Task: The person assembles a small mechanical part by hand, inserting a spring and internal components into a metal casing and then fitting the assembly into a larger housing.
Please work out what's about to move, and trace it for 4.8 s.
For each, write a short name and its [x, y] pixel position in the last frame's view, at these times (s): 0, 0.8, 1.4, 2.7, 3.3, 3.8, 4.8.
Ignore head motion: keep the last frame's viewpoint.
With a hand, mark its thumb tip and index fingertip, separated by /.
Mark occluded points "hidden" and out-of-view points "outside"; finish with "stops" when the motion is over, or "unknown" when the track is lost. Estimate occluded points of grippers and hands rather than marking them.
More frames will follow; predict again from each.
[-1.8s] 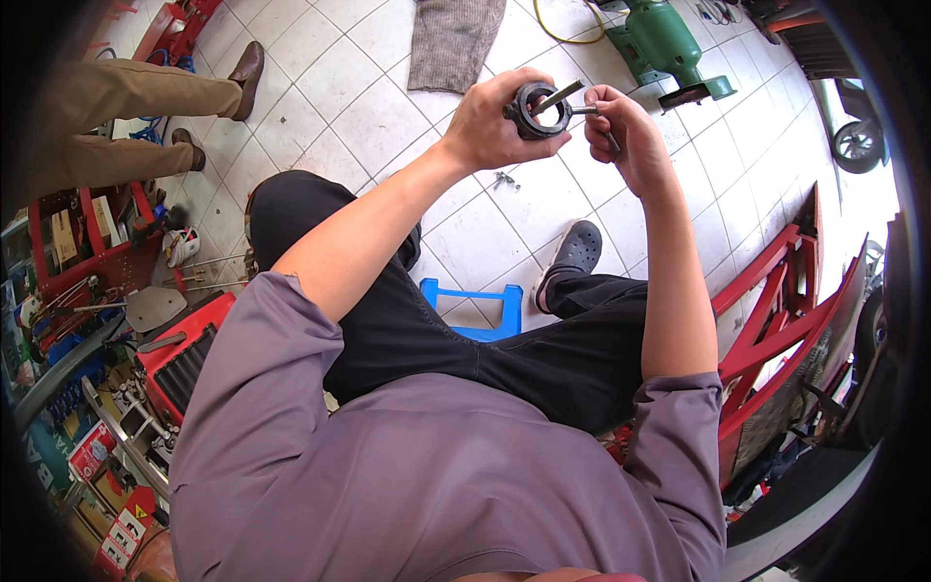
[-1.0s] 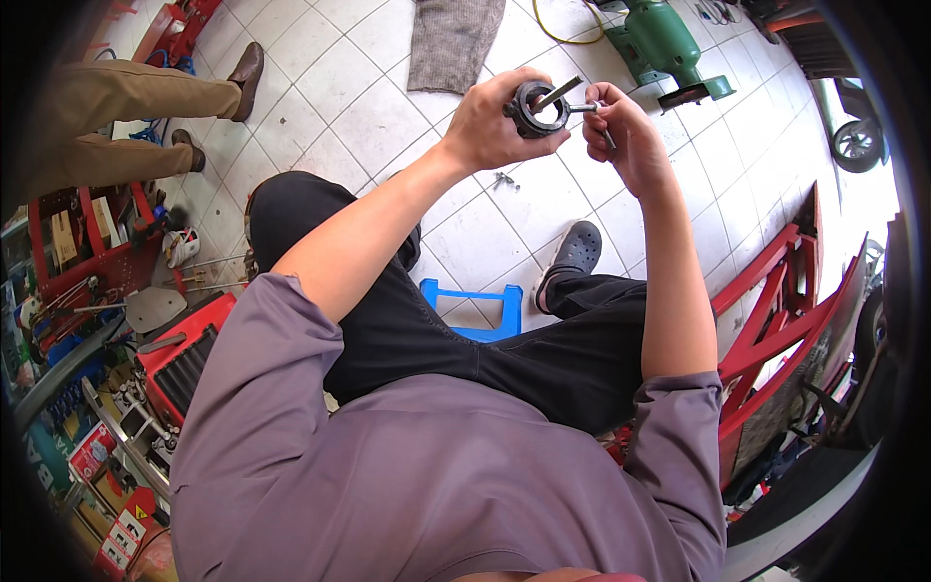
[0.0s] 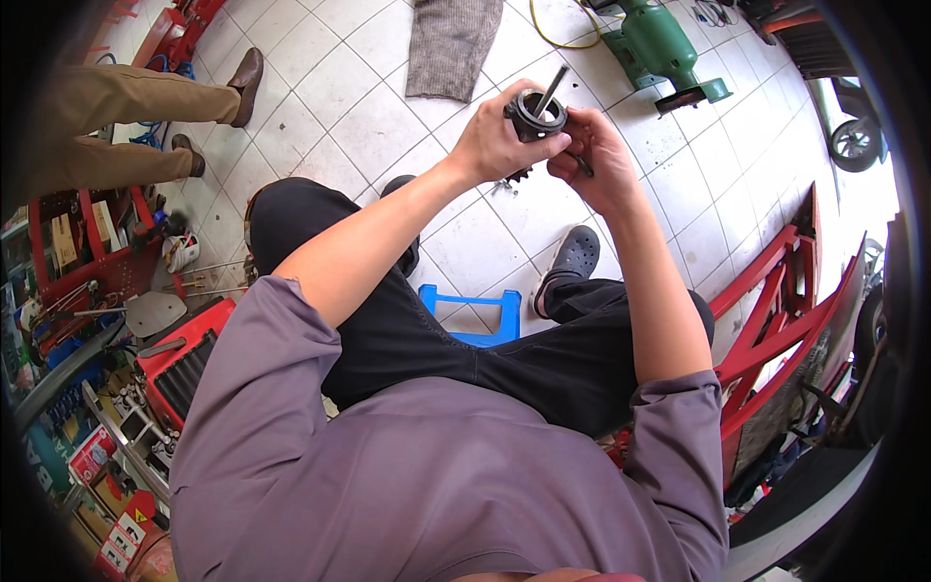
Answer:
cylindrical metal housing with gear and shaft: [532, 122] [521, 134] stops
metal hex key: [579, 159] [584, 115] [588, 129] [588, 135] [592, 116] [578, 121] [586, 115]
left hand: [566, 143]/[549, 110] [558, 117]/[547, 115] [558, 121]/[544, 109] [560, 122]/[540, 105] [550, 102]/[555, 116] stops
right hand: [571, 106]/[578, 131] [575, 100]/[576, 123] [577, 100]/[568, 121] [570, 103]/[563, 114] [564, 109]/[564, 109] [568, 104]/[562, 126] [572, 105]/[570, 106]

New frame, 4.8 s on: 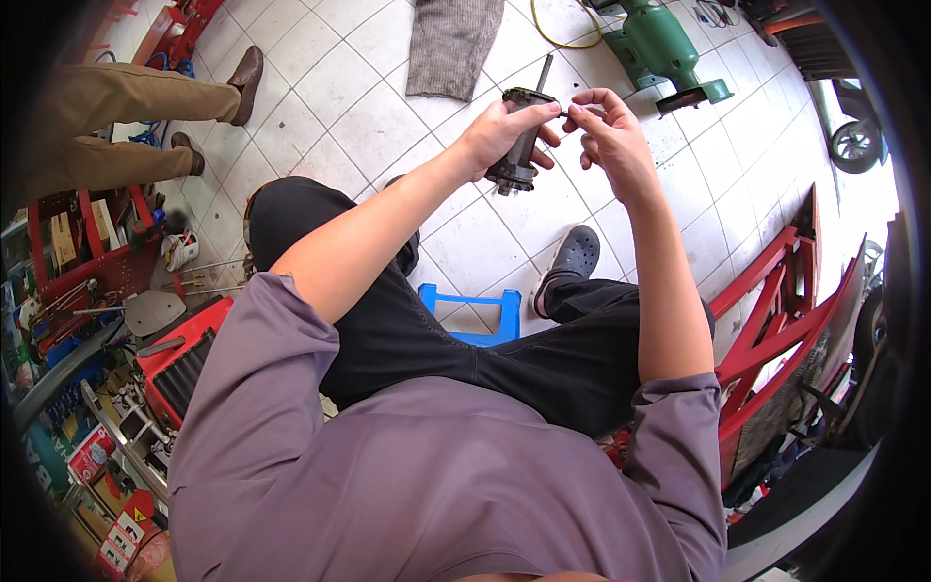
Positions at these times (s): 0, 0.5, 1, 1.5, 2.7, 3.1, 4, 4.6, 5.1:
cylindrical metal housing with gear and shaft: [521, 141] [513, 126] [524, 118] [477, 93] [539, 146] [543, 151] [535, 161] [542, 160] [550, 162]
left hand: [555, 106]/[552, 119] [516, 71]/[535, 105] [541, 85]/[541, 92] [434, 50]/[493, 62] [550, 178]/[538, 129] [535, 152]/[541, 111] [535, 186]/[550, 135] [515, 157]/[538, 116] [554, 200]/[565, 136]
right hand: [574, 104]/[572, 106] [608, 86]/[579, 109] [593, 93]/[582, 116] [540, 127]/[529, 145] [545, 152]/[558, 169] [552, 163]/[563, 177] [530, 173]/[544, 185] [552, 158]/[572, 166] [548, 159]/[568, 168]

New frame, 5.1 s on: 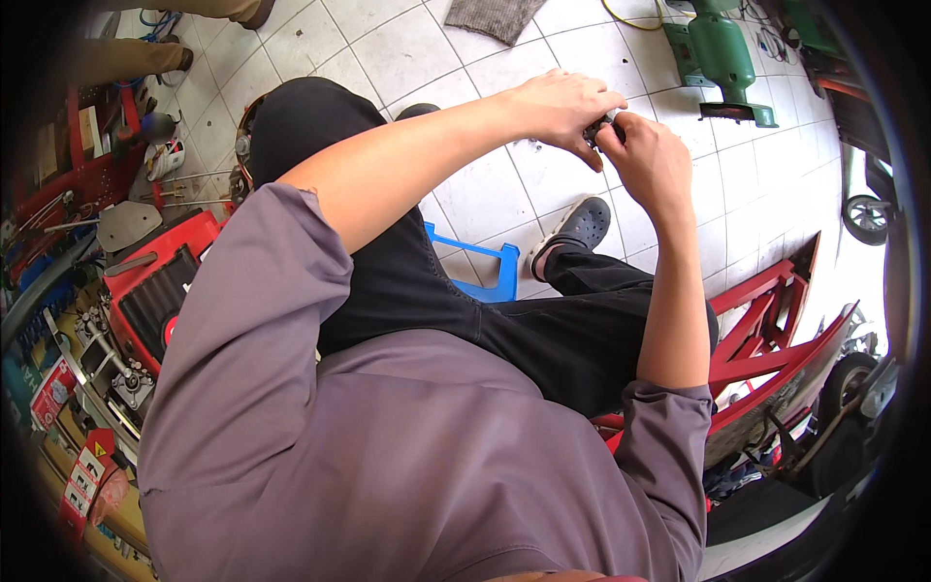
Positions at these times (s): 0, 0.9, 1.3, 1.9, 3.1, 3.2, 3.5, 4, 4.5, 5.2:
cylindrical metal housing with gear and shaft: [602, 129] [619, 121] [616, 120] [619, 115] [622, 112] [621, 113] [608, 121] [621, 114] stops
left hand: [595, 168]/[622, 108] [593, 127]/[619, 95] [602, 144]/[625, 98] outside outside outside [598, 76]/[624, 60] [607, 147]/[640, 91] [608, 144]/[636, 93] [607, 106]/[646, 80]
right hand: [606, 127]/[620, 141] [634, 125]/[644, 137] [630, 124]/[640, 136] [635, 124]/[646, 138] [637, 124]/[649, 134] [638, 123]/[651, 134] [633, 126]/[648, 139] [637, 122]/[651, 132] [632, 122]/[645, 130] [641, 122]/[657, 132]

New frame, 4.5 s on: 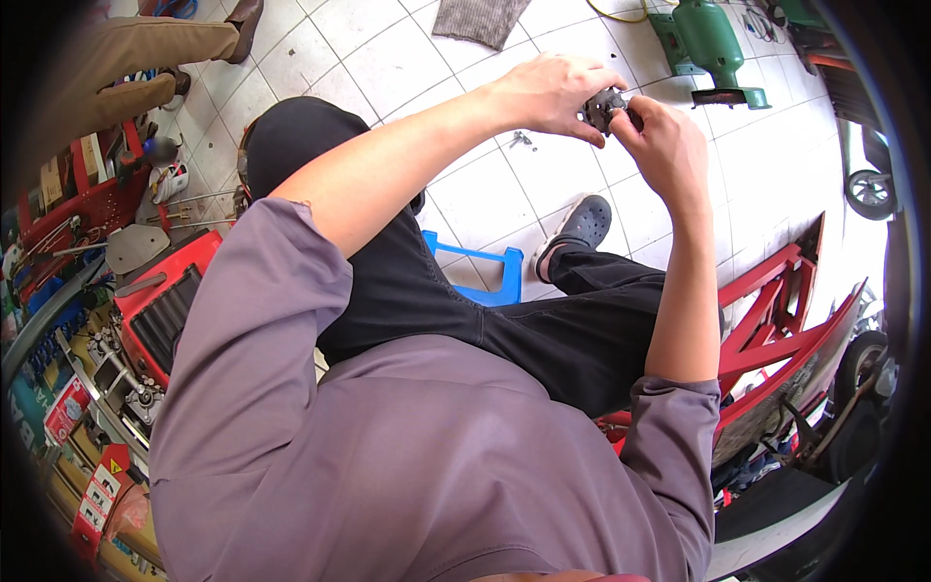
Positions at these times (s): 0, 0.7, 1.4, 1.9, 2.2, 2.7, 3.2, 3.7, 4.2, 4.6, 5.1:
cylindrical metal housing with gear and shaft: [604, 109] [610, 108] [610, 104] [604, 81] [593, 66] [588, 55] [596, 68] [590, 67] [595, 50] [593, 63] [593, 69]
left hand: [596, 139]/[620, 86] [591, 101]/[627, 70] [611, 116]/[620, 99] [615, 74]/[619, 64] [607, 56]/[609, 41] [606, 43]/[607, 31] [606, 53]/[611, 40] [609, 56]/[610, 41] [607, 38]/[602, 23] [610, 44]/[604, 29] [610, 47]/[610, 36]
right hand: [618, 114]/[632, 122] [626, 114]/[644, 123] [613, 111]/[632, 115] [643, 93]/[633, 73] [600, 118]/[595, 113] [622, 82]/[645, 57] [606, 88]/[635, 57] [602, 85]/[624, 61] [599, 104]/[604, 117] [615, 90]/[638, 56] [607, 91]/[633, 56]

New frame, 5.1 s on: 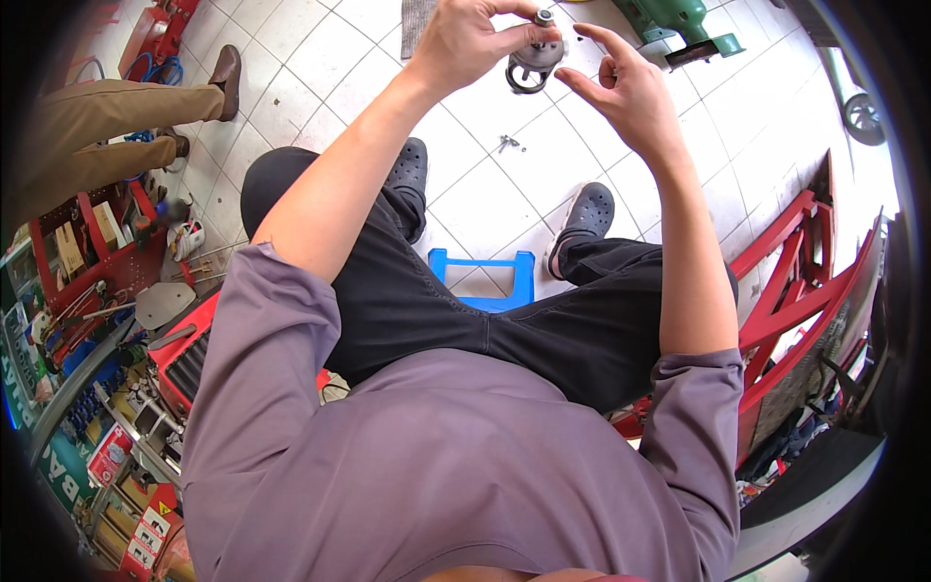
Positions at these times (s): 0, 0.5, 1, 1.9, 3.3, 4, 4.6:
cylindrical metal housing with gear and shaft: [534, 58] [535, 59] [531, 57] [533, 55] [571, 68] [592, 65] [564, 73]
left hand: [543, 31]/[541, 20] [545, 36]/[541, 23] [546, 33]/[540, 19] [547, 32]/[537, 19] [576, 80]/[573, 22] outside [569, 71]/[580, 48]
right hand: [557, 75]/[577, 34] [546, 79]/[570, 42] [549, 73]/[566, 40] [571, 67]/[577, 47] [578, 53]/[586, 57] [603, 49]/[615, 58] [570, 60]/[586, 62]

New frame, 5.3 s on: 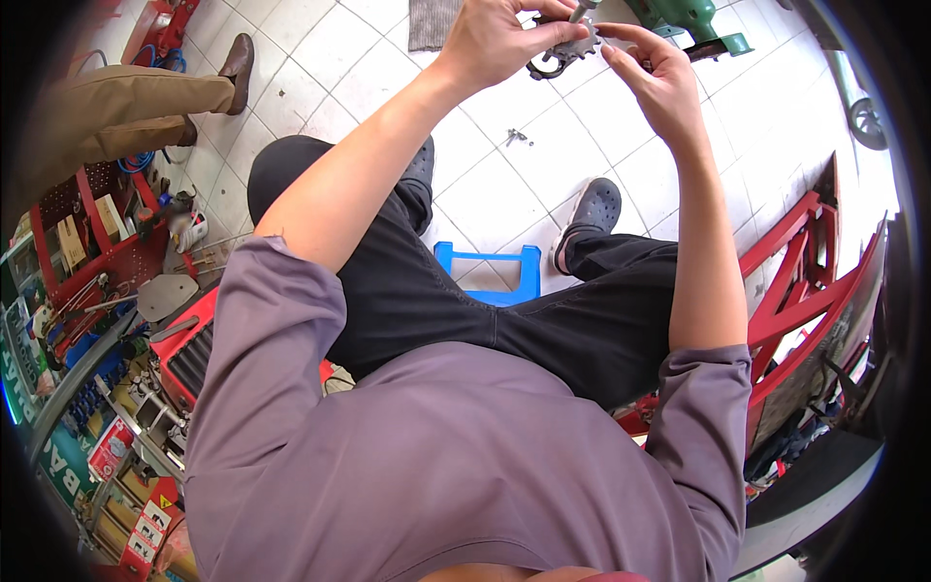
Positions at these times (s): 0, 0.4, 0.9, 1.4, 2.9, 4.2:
cylindrical metal housing with gear and shaft: [567, 47] [553, 36] [555, 41] [555, 42] [550, 44] [546, 39]
left hand: [573, 29]/[572, 25] [567, 20]/[559, 14] [564, 21]/[557, 14] [565, 20]/[557, 14] [559, 18]/[550, 14] [558, 15]/[544, 13]
right hand: [603, 48]/[595, 30] [589, 56]/[606, 75] [596, 49]/[604, 27] [580, 54]/[596, 32] [574, 56]/[589, 22] [596, 48]/[600, 19]

